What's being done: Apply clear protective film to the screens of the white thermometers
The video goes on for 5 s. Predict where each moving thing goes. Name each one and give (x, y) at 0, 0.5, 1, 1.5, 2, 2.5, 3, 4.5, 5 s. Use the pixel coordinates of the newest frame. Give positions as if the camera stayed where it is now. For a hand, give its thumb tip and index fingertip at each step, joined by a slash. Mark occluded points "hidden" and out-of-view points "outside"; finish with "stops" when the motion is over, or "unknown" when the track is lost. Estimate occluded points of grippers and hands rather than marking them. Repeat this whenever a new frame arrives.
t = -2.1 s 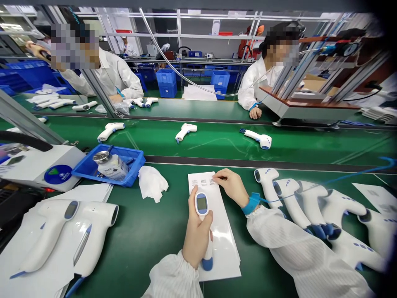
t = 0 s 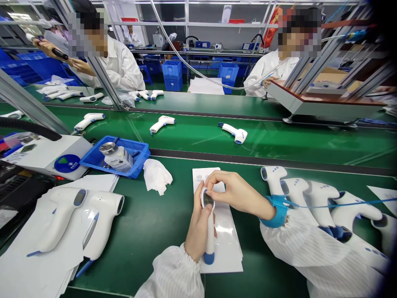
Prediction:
white and blue thermometer: (209, 218) (209, 215) (211, 222) (241, 125) (232, 121) stops
white and blue thermometer: (235, 132) (235, 132) (235, 132) (235, 132) (192, 136) (188, 225) (204, 217) stops
left hand: (208, 202)/(201, 185) (208, 200)/(201, 185) (217, 218)/(200, 184) (217, 218)/(221, 201) (193, 199)/(192, 186) (203, 207)/(185, 188) (209, 199)/(194, 182) (214, 200)/(200, 180) (213, 201)/(199, 180)
right hand: (212, 191)/(210, 195) (204, 202)/(201, 187) (201, 212)/(200, 186) (237, 135)/(243, 129) (203, 139)/(202, 130) (215, 185)/(212, 182) (210, 174)/(207, 176) (209, 190)/(211, 193) (207, 188)/(208, 191)

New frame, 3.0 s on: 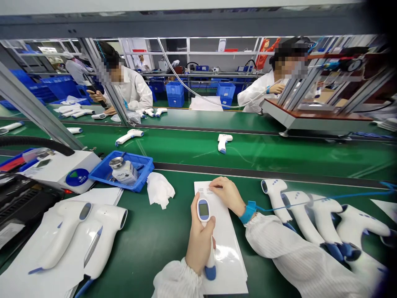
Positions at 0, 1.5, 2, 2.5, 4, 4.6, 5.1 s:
white and blue thermometer: (206, 228) (206, 226) (206, 225) (207, 226) (206, 222) (204, 140) (204, 140)
white and blue thermometer: hidden (255, 152) (255, 152) (255, 152) (255, 152) (255, 152) (220, 184)
left hand: (211, 213)/(196, 195) (216, 213)/(202, 194) (215, 215)/(201, 193) (214, 218)/(199, 195) (220, 226)/(195, 193) (213, 222)/(214, 207) (205, 209)/(189, 184)
right hand: (211, 187)/(209, 190) (211, 203)/(213, 206) (209, 202)/(210, 204) (209, 202)/(209, 204) (204, 228)/(202, 197) (225, 147)/(236, 140) (232, 186)/(222, 173)

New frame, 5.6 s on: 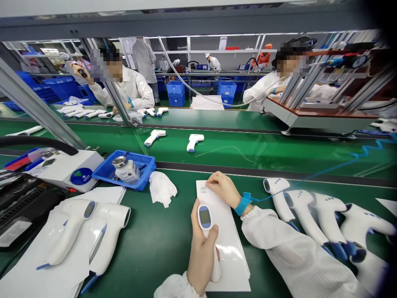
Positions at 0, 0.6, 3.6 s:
left hand: (213, 219)/(195, 202) (211, 218)/(197, 199) (208, 213)/(201, 196)
right hand: (208, 183)/(207, 185) (205, 184)/(203, 187) (210, 201)/(211, 203)

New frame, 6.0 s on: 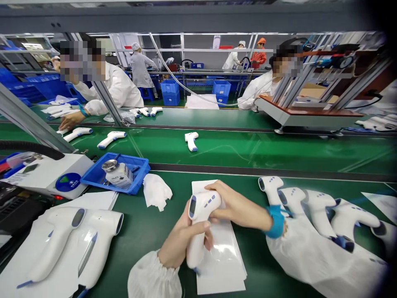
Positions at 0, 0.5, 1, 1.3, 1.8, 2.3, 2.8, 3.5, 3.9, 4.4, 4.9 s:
white and blue thermometer: (200, 219) outside outside outside (219, 252) (203, 250) (207, 245) (212, 242) stops
glossy white film backing sheet: (217, 236) (215, 229) (70, 249) (71, 243) stops
left hand: (204, 213)/(199, 195) (50, 288)/(50, 275) unknown
right hand: (214, 209)/(209, 189) (219, 203)/(226, 209) (94, 224)/(101, 215) (172, 216)/(174, 209) (233, 231)/(230, 230) (235, 233)/(231, 235) (238, 271)/(241, 281) (214, 215)/(216, 218) (214, 215)/(215, 217) (218, 236)/(219, 238) (215, 216)/(215, 219)

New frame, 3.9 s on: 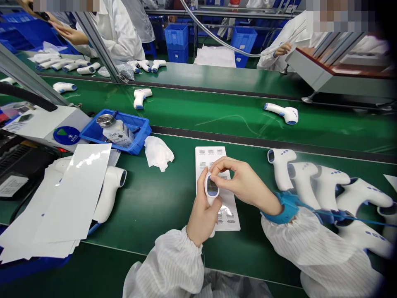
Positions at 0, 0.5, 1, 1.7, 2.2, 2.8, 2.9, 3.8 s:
white and blue thermometer: (212, 199) (210, 201) (212, 199) (213, 199) (212, 198) (211, 198) (212, 199) (214, 188)
left hand: (219, 194)/(208, 167) (223, 194)/(207, 167) (219, 194)/(207, 166) (212, 190)/(206, 168) stops
right hand: (214, 178)/(215, 180) (216, 196)/(217, 198) (216, 179)/(216, 181) (216, 178)/(215, 180) (216, 178)/(216, 181) (212, 180)/(212, 176) (210, 182)/(211, 175) (218, 184)/(217, 172)

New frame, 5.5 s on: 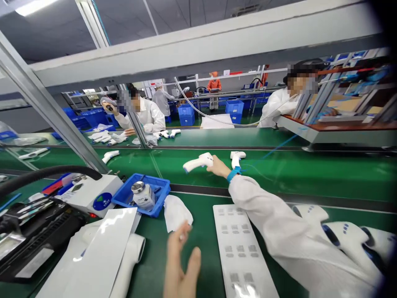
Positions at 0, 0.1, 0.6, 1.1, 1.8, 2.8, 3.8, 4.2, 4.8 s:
white and blue thermometer: (200, 162) (202, 194) (237, 284) (239, 280) (240, 280) stops
left hand: (193, 242)/(188, 223) (195, 236)/(174, 210) (250, 264)/(222, 235) (249, 262)/(223, 232) (249, 264)/(224, 232) (250, 266)/(229, 230) (241, 262)/(227, 232) (242, 264)/(227, 232) (235, 251)/(233, 235)
right hand: (206, 170)/(207, 164) (214, 194)/(209, 181) (259, 247)/(255, 245) (253, 240)/(252, 243) (252, 239)/(252, 243) (244, 250)/(245, 254) (243, 247)/(242, 250) stops

